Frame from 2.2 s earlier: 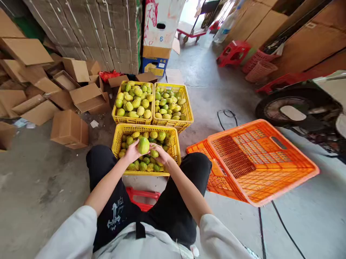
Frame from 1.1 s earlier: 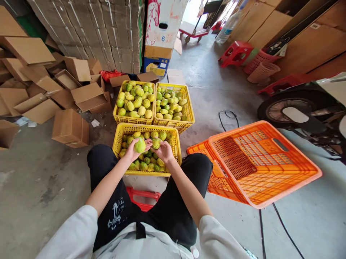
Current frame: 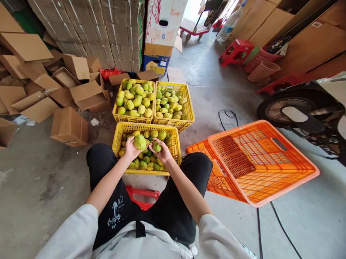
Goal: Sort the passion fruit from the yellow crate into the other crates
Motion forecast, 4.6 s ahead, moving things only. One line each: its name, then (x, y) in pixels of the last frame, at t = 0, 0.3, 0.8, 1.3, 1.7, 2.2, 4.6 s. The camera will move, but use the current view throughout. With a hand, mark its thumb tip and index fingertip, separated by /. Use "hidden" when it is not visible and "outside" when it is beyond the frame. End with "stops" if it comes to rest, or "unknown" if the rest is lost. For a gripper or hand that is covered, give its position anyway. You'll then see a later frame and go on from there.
large light-green fruit: (140, 142) (141, 141) (139, 146) (142, 144) (135, 145) (123, 150) (147, 109)
left hand: (135, 136)/(141, 136) (138, 135)/(142, 135) (139, 136)/(142, 138) (138, 137)/(141, 136) (135, 139)/(135, 138) (118, 147)/(124, 144) (151, 111)/(146, 105)
right hand: (155, 141)/(156, 139) (156, 140)/(157, 140) (157, 141)/(157, 140) (158, 141)/(159, 140) (157, 138)/(158, 139) (155, 140)/(154, 139) (140, 169)/(141, 172)

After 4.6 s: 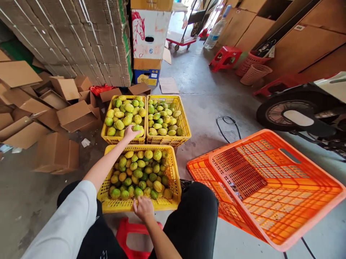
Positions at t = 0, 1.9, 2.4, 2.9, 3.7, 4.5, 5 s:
large yellow fruit: hidden hidden hidden hidden hidden (127, 165) (118, 149)
left hand: (141, 132)/(135, 126) (131, 190)/(130, 180) unknown
right hand: (135, 200)/(137, 202) (142, 193)/(145, 185) (144, 193)/(146, 186) (144, 187)/(146, 188) (155, 201)/(152, 193) unknown

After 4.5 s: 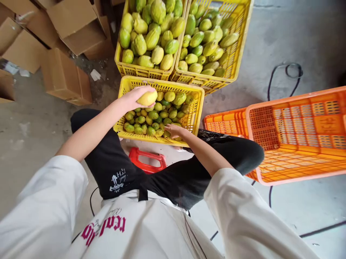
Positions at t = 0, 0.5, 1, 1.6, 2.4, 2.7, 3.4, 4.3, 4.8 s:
large yellow fruit: (147, 98) (143, 66) (147, 94) (157, 98) (149, 102) (150, 104) (145, 102) (146, 103) (130, 113)
dark green fruit: hidden (196, 94) (195, 104) (190, 106) (183, 105) (186, 106) (184, 105) (188, 110) (183, 119)
left hand: (160, 88)/(154, 92) (156, 42)/(158, 59) (153, 68)/(155, 81) (155, 76)/(167, 79) (154, 80)/(157, 88) (148, 85)/(153, 91) (148, 81)/(151, 92) (151, 87)/(152, 92) (124, 102)/(130, 103)

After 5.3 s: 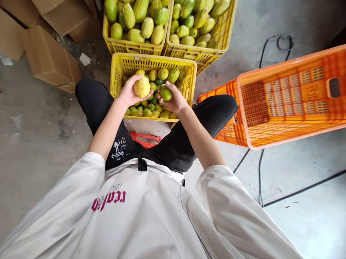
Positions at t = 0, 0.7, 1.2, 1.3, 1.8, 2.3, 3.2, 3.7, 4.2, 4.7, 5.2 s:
large yellow fruit: (142, 86) (140, 83) (141, 77) (140, 76) (144, 83) (138, 82) (140, 84) (144, 83) (141, 85) (142, 87) (145, 89)
dark green fruit: (166, 93) (170, 86) (171, 78) (173, 81) (172, 81) (168, 84) (172, 84) (167, 83) (170, 88) (167, 81) (170, 91)
left hand: (141, 74)/(146, 79) (134, 69)/(142, 74) (132, 68)/(142, 69) (131, 65)/(141, 68) (135, 70)/(147, 74) (135, 66)/(143, 72) (140, 73)/(145, 73) (136, 75)/(146, 71) (139, 74)/(145, 76) (136, 70)/(146, 75) (146, 75)/(149, 77)
right hand: (165, 78)/(163, 85) (174, 73)/(169, 79) (179, 71)/(173, 73) (177, 72)/(173, 74) (180, 72)/(171, 77) (169, 76)/(169, 76) (176, 73)/(173, 76) (175, 73)/(171, 76) (172, 75)/(169, 80) (176, 70)/(171, 77) (172, 73)/(169, 80)

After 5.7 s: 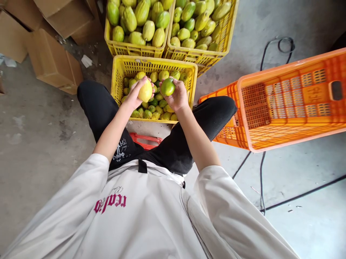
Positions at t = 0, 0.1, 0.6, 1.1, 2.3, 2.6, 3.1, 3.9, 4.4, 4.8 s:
dark green fruit: (168, 87) (170, 91) (169, 93) (169, 93) (159, 96) (160, 95) (173, 85) (173, 80) (171, 85) (173, 78)
left hand: (141, 72)/(150, 79) (139, 74)/(151, 78) (139, 71)/(151, 78) (141, 77)/(152, 74) (137, 69)/(149, 82) (137, 67)/(147, 81) (146, 71)/(150, 83) (139, 75)/(148, 82) (149, 72)/(147, 84) (151, 74)/(149, 77)
right hand: (173, 76)/(172, 80) (172, 75)/(170, 80) (171, 75)/(170, 82) (172, 75)/(169, 82) (148, 101)/(151, 93) (160, 82)/(156, 85) (176, 73)/(174, 78) (179, 75)/(167, 78) (175, 75)/(169, 74) (182, 72)/(168, 76)

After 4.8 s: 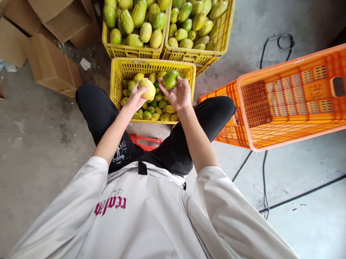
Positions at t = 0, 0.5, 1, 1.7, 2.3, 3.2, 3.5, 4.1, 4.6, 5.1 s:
dark green fruit: (170, 80) (173, 86) (171, 82) (170, 88) (166, 85) (166, 86) (164, 85) (167, 92) (164, 86) (164, 91)
left hand: (148, 77)/(147, 80) (147, 79)/(146, 80) (141, 71)/(144, 75) (153, 86)/(147, 80) (148, 81)/(150, 79) (142, 76)/(143, 80) (139, 75)/(143, 78) (144, 78)/(145, 81) (137, 74)/(143, 78) (141, 74)/(148, 80)
right hand: (180, 74)/(166, 77) (174, 78)/(172, 78) (180, 74)/(168, 76) (171, 77)/(169, 80) (172, 78)/(165, 76) (172, 74)/(166, 79) (172, 73)/(165, 78) (167, 76)/(164, 84) (168, 77)/(163, 80) (166, 79)/(161, 83)

